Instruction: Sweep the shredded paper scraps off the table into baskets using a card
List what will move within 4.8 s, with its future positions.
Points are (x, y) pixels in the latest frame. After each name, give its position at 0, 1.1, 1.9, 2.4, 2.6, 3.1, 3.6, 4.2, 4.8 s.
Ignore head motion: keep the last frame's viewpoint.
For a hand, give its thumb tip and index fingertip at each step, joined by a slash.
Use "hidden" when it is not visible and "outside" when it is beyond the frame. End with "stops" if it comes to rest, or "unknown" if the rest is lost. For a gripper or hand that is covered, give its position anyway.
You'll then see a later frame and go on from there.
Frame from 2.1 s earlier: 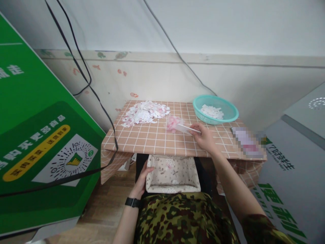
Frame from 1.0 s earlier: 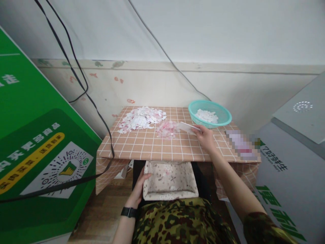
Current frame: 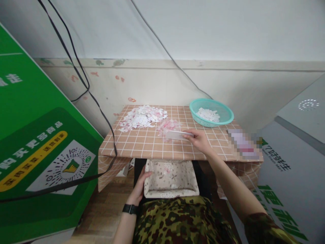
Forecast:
white card: (178, 136) (186, 135) (187, 146) (183, 150) (181, 155) (178, 143) (182, 140) (177, 136) (174, 146)
floral fabric-lined basket: (171, 178) (171, 178) (171, 178) (170, 178) (169, 177) (168, 177) (166, 177) (167, 177) (164, 177)
left hand: (150, 171)/(150, 162) (150, 172)/(149, 162) (150, 172)/(150, 163) (149, 172)/(150, 163) (148, 172)/(150, 164) (147, 172)/(150, 165) (145, 172)/(147, 164) (146, 172)/(148, 164) (143, 172)/(144, 163)
right hand: (184, 135)/(182, 133) (192, 132)/(190, 131) (195, 146)/(193, 144) (189, 153)/(186, 150) (187, 156)/(184, 154) (186, 146)/(183, 143) (187, 142)/(185, 140) (183, 137)/(181, 135) (179, 148)/(175, 146)

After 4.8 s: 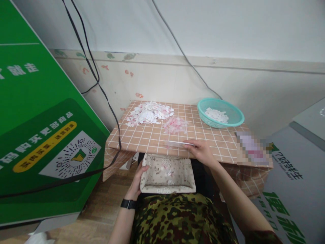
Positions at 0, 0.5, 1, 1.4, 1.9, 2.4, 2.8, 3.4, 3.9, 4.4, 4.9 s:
white card: (181, 144) (177, 136) (186, 142) (195, 130) (188, 132) (185, 135) (190, 133) (192, 133) (189, 132) (183, 136) (189, 142)
right hand: (185, 146)/(182, 144) (183, 137)/(180, 134) (194, 143)/(192, 140) (201, 132)/(199, 129) (193, 134)/(193, 136) (193, 136)/(191, 135) (196, 135)/(194, 134) (196, 135)/(196, 135) (194, 132)/(194, 135) (189, 136)/(188, 138) (193, 144)/(191, 142)

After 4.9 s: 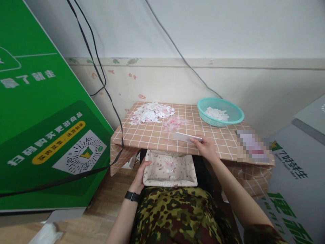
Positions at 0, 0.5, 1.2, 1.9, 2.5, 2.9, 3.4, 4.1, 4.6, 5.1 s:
white card: (187, 138) (185, 136) (179, 131) (181, 132) (174, 133) (176, 136) (177, 140) (170, 137) (182, 133) (169, 135)
floral fabric-lined basket: (170, 169) (167, 168) (164, 168) (163, 169) (163, 169) (163, 169) (162, 169) (159, 168) stops
left hand: (150, 161)/(152, 154) (149, 159)/(152, 155) (146, 159)/(149, 154) (145, 160)/(149, 156) (145, 159)/(148, 154) (145, 160)/(149, 155) (144, 160)/(148, 156) (142, 160)/(145, 156) stops
right hand: (191, 140)/(189, 139) (189, 138)/(188, 137) (184, 131)/(184, 131) (184, 132)/(184, 132) (179, 134)/(178, 134) (182, 136)/(181, 136) (182, 140)/(181, 140) (174, 137)/(174, 139) (185, 132)/(187, 137) (173, 136)/(172, 136)

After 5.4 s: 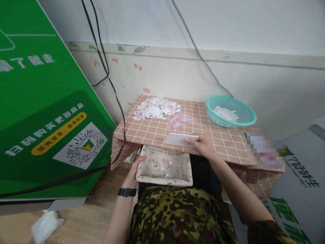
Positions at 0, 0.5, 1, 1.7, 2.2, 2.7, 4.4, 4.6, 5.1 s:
white card: (180, 140) (179, 125) (172, 122) (179, 125) (185, 128) (176, 137) hidden (179, 138) (176, 140)
right hand: (187, 139)/(186, 141) (183, 125)/(182, 128) (176, 121)/(176, 123) (183, 122)/(183, 126) (189, 128)/(188, 131) (180, 138)/(178, 138) unknown

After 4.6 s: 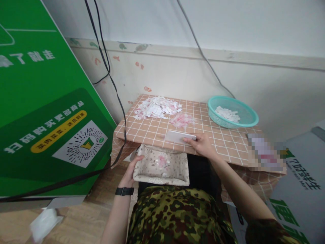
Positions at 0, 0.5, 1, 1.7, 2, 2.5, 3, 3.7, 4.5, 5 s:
white card: (180, 138) (177, 140) (174, 141) (194, 126) (192, 127) (185, 127) (188, 129) (192, 129) (191, 137) (180, 141)
right hand: (185, 138)/(185, 140) (181, 139)/(182, 143) (178, 143)/(175, 142) (199, 127)/(200, 130) (196, 127)/(195, 129) (190, 128)/(189, 128) (192, 128)/(193, 130) (196, 130)/(196, 130) (194, 137)/(194, 139) (186, 140)/(186, 143)

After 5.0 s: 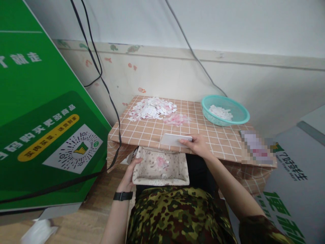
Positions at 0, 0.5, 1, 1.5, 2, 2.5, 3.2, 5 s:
white card: (176, 141) (194, 130) (182, 127) (182, 132) (173, 142) (185, 133) (199, 122) (198, 139)
floral fabric-lined basket: (161, 167) (160, 167) (160, 167) (162, 168) (159, 167) (159, 167) (165, 169) (172, 169)
left hand: (143, 159)/(146, 153) (142, 159)/(145, 155) (143, 159)/(146, 154) (143, 159)/(147, 154) (141, 159)/(145, 155) (141, 159)/(144, 155) (146, 163)/(151, 160) (152, 161)/(155, 156)
right hand: (181, 140)/(181, 143) (197, 132)/(197, 133) (186, 127)/(187, 130) (184, 132)/(186, 136) (178, 140)/(179, 143) unknown

